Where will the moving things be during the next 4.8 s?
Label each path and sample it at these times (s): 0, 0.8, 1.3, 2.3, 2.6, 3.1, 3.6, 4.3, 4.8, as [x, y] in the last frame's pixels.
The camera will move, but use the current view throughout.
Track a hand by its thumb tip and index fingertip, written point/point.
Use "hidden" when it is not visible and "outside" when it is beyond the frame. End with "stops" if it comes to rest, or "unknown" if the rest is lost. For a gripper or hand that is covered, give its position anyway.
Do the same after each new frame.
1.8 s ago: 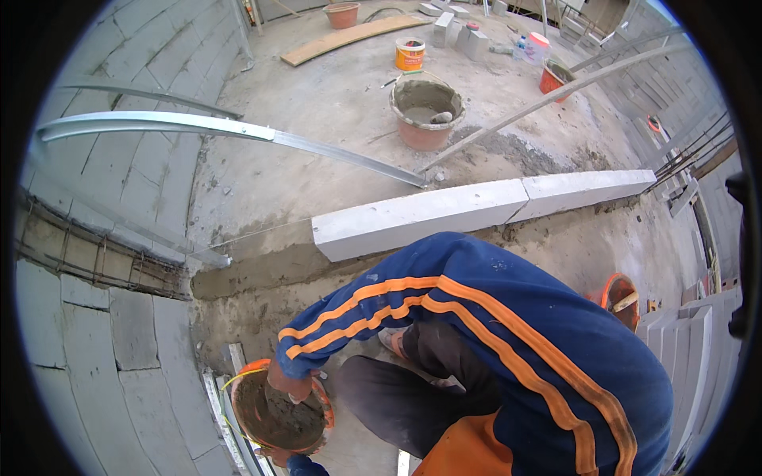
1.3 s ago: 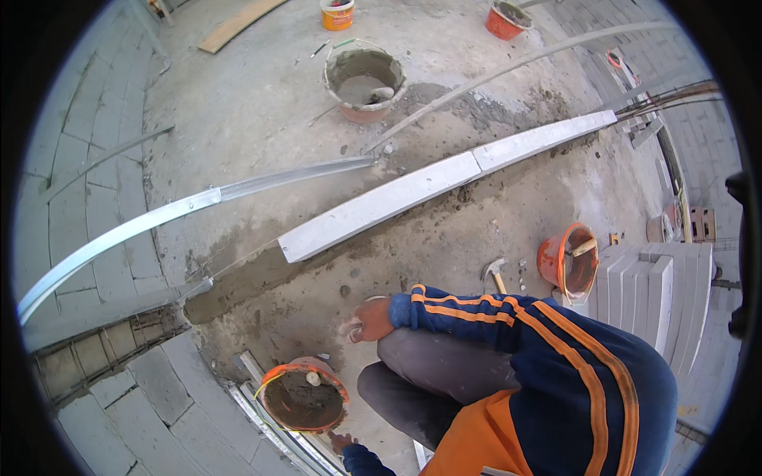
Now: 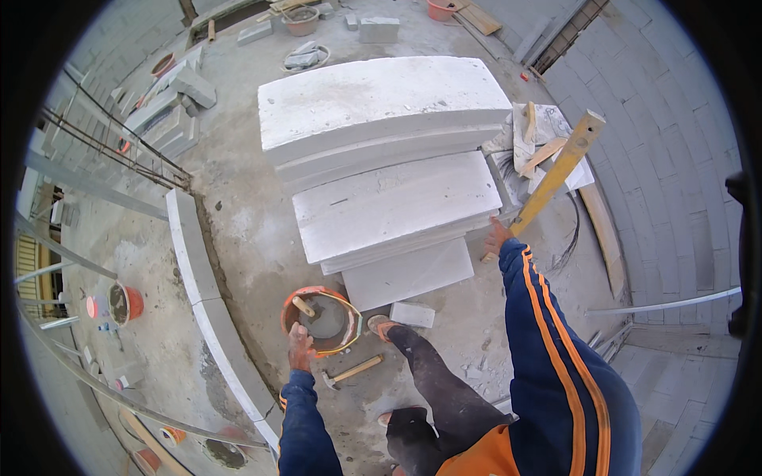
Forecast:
long white concrete block: [395, 207] [384, 219] [361, 212] outside outside outside outside outside outside
left hand: [299, 330]/[296, 325] [298, 220]/[301, 239] [341, 410]/[340, 414] outside outside outside outside outside outside
right hand: [491, 215]/[497, 223] [434, 233]/[423, 180] [442, 217]/[422, 178] outside outside outside outside outside outside

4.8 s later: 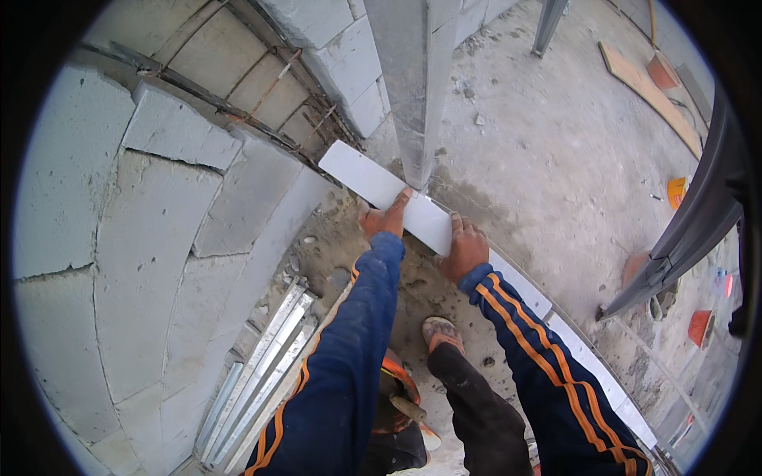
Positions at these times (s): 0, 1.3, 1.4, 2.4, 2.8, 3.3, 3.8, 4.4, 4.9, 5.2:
long white concrete block: [426, 221] [450, 242] [450, 242] [442, 229] [446, 229] [452, 237] [447, 237] [448, 236] [452, 247] [440, 256]
left hand: [408, 194]/[368, 203] [358, 164]/[321, 150] [362, 168]/[325, 150] [406, 187]/[367, 186] [394, 186]/[364, 180] [395, 188]/[386, 161] [406, 194]/[399, 166] [349, 151]/[310, 143] [342, 130]/[325, 142] [322, 144]/[322, 154]
right hand: [441, 257]/[456, 213] [512, 312]/[535, 264] [512, 314]/[536, 267] [528, 286]/[514, 263] [480, 277]/[475, 268] [522, 284]/[513, 288] [531, 277]/[519, 282] [490, 296]/[503, 275] [484, 309]/[513, 284] [490, 316]/[504, 287]

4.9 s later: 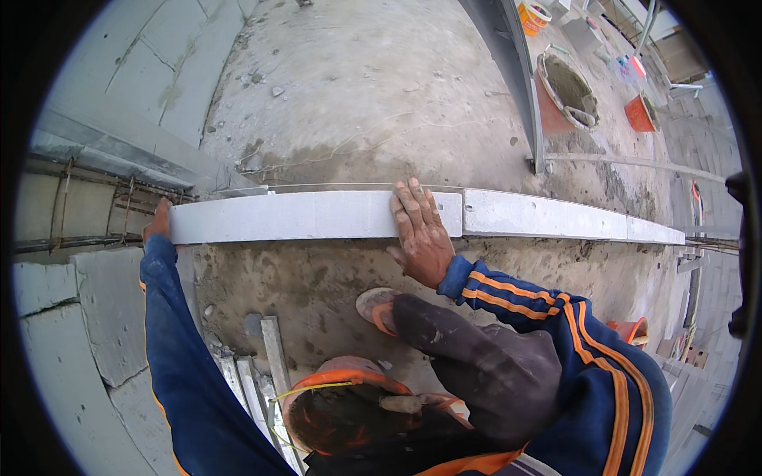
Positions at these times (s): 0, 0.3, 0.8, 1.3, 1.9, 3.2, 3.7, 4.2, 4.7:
long white concrete block: [316, 217] [307, 234] [289, 306] [362, 303] [393, 311] [561, 421] stops
small broken white block piece: hidden hidden hidden [237, 293] [241, 287] [516, 406] [524, 410] stops
left hand: [167, 195]/[168, 217] [160, 220]/[168, 228] [97, 316]/[101, 315] [209, 342]/[200, 356] [254, 282]/[233, 294] [511, 411]/[495, 397] [664, 379]/[662, 359] [652, 391]/[642, 384] [662, 426]/[650, 409]
right hand: [390, 248]/[395, 200] [401, 250]/[384, 209] [419, 314]/[418, 275] [450, 331]/[440, 297] [467, 319]/[452, 291] [582, 450]/[583, 452] [607, 461]/[597, 472] [601, 460]/[612, 462] [614, 455]/[633, 455]

